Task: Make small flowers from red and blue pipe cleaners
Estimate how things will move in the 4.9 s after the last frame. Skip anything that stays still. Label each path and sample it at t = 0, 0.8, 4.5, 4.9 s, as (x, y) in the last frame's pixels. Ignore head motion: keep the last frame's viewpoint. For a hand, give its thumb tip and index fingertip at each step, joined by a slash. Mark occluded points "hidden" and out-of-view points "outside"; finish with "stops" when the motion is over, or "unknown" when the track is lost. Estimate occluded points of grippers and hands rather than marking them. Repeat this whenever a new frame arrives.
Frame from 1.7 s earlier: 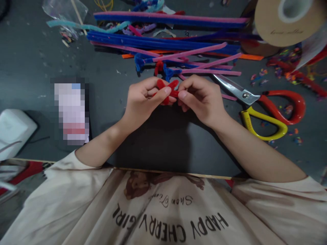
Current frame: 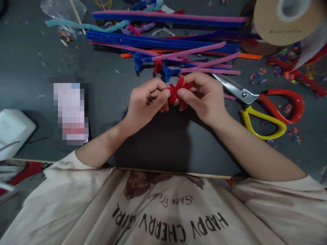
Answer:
red pipe cleaner flower: (177, 91) (178, 94) (157, 85) (156, 87)
scissors with red and yellow handles: (257, 104) (257, 104) (268, 117) (231, 118)
left hand: (175, 89)/(169, 100) (168, 95)/(158, 107) (171, 86)/(169, 91) (172, 90)/(171, 96)
right hand: (176, 90)/(176, 91) (175, 94)/(175, 98) (245, 136)/(252, 109) (219, 137)/(226, 115)

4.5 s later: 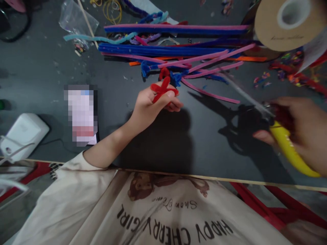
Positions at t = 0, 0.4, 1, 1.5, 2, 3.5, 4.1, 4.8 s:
red pipe cleaner flower: (163, 90) (163, 91) (164, 93) (165, 94) (165, 95) (166, 96) (167, 97) (169, 96)
scissors with red and yellow handles: (274, 119) (236, 121) (237, 122) (237, 122) (239, 123) (238, 125) (233, 124) (241, 123)
left hand: (177, 91)/(175, 95) (178, 94)/(176, 100) (180, 96)/(177, 101) (182, 97)/(177, 103) (183, 98)/(177, 102) (171, 86)/(178, 100) (171, 88)/(179, 102) (174, 89)/(178, 100)
right hand: (251, 138)/(257, 111) (225, 140)/(231, 118) (228, 139)/(232, 119) (226, 141)/(230, 120) (226, 142)/(230, 121) (231, 142)/(230, 123) (224, 140)/(227, 120) (233, 140)/(234, 118)

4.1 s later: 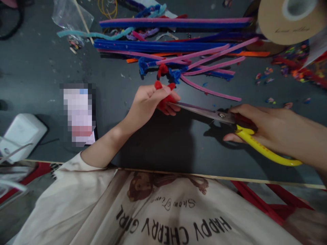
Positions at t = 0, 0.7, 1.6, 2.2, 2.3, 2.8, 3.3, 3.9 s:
red pipe cleaner flower: (166, 95) (168, 94) (168, 92) (168, 94) (168, 92) (164, 86) (163, 88) (162, 90)
scissors with red and yellow handles: (234, 122) (242, 121) (240, 121) (234, 119) (235, 119) (249, 113) (234, 118) (236, 121)
left hand: (170, 86)/(178, 100) (173, 87)/(177, 98) (171, 84)/(175, 95) (172, 86)/(177, 97) (170, 84)/(177, 94) (172, 88)/(175, 87) (172, 90)/(173, 92) (173, 93)/(173, 96)
right hand: (225, 139)/(228, 118) (233, 139)/(234, 116) (232, 138)/(236, 113) (229, 136)/(233, 114) (229, 136)/(234, 113) (234, 131)/(242, 107) (223, 133)/(232, 112) (226, 137)/(232, 118)

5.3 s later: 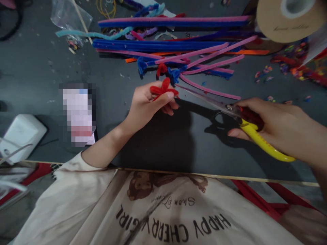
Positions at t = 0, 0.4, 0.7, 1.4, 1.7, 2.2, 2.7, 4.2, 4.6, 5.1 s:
red pipe cleaner flower: (163, 90) (161, 88) (162, 90) (164, 93) (164, 93) (165, 93) (164, 92) (162, 91) (159, 83) (165, 94)
scissors with red and yellow handles: (239, 116) (242, 120) (235, 119) (232, 118) (232, 119) (230, 118) hidden (228, 115) (243, 112) (242, 119)
left hand: (173, 91)/(174, 95) (162, 78)/(175, 90) (166, 81)/(176, 93) (169, 84)/(176, 97) (167, 84)/(176, 97) (169, 86)/(176, 98) (168, 84)/(175, 97) (167, 82)/(176, 93) (157, 72)/(168, 90) (176, 96)/(175, 96)
right hand: (228, 134)/(237, 118) (232, 138)/(237, 116) (226, 137)/(230, 115) (225, 134)/(228, 113) (223, 138)/(228, 114) (221, 135)/(225, 113) unknown

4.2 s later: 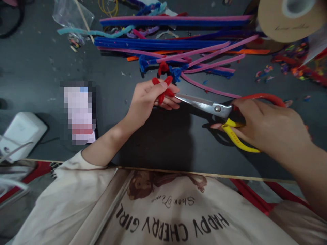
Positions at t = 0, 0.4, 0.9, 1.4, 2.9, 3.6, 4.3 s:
red pipe cleaner flower: (163, 89) (160, 82) (166, 92) (165, 95) stops
scissors with red and yellow handles: (228, 114) (243, 111) (242, 118) (245, 118) (246, 119) (254, 114) (241, 117)
left hand: (168, 80)/(177, 92) (159, 70)/(170, 88) (178, 95)/(177, 95) (179, 98)/(180, 99) (183, 101)/(182, 103) (181, 99)/(182, 99) (181, 101)/(179, 104)
right hand: (210, 130)/(233, 108) (226, 131)/(241, 105) (229, 137)/(238, 111) (234, 137)/(236, 113) (237, 136)/(238, 116) (242, 133)/(248, 109) (231, 136)/(238, 112)

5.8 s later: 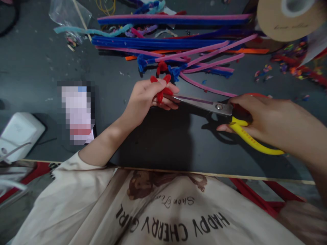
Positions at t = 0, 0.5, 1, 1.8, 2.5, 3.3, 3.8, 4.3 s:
red pipe cleaner flower: (162, 88) (162, 84) (162, 86) (162, 85) (160, 81) (161, 82) (163, 87) (164, 85)
scissors with red and yellow handles: (229, 114) (238, 113) (225, 121) (225, 121) (246, 109) (234, 113) (241, 115) (248, 109)
left hand: (167, 78)/(178, 93) (162, 70)/(177, 86) (161, 73)/(177, 88) (160, 71)/(176, 87) (170, 84)/(169, 81) (170, 84)/(170, 86) (173, 89)/(174, 89) (173, 88)/(175, 90)
right hand: (220, 132)/(230, 107) (226, 131)/(236, 107) (217, 137)/(225, 114) (217, 137)/(226, 113) (233, 127)/(242, 106) (221, 132)/(233, 106) (229, 132)/(235, 112) (234, 130)/(239, 107)

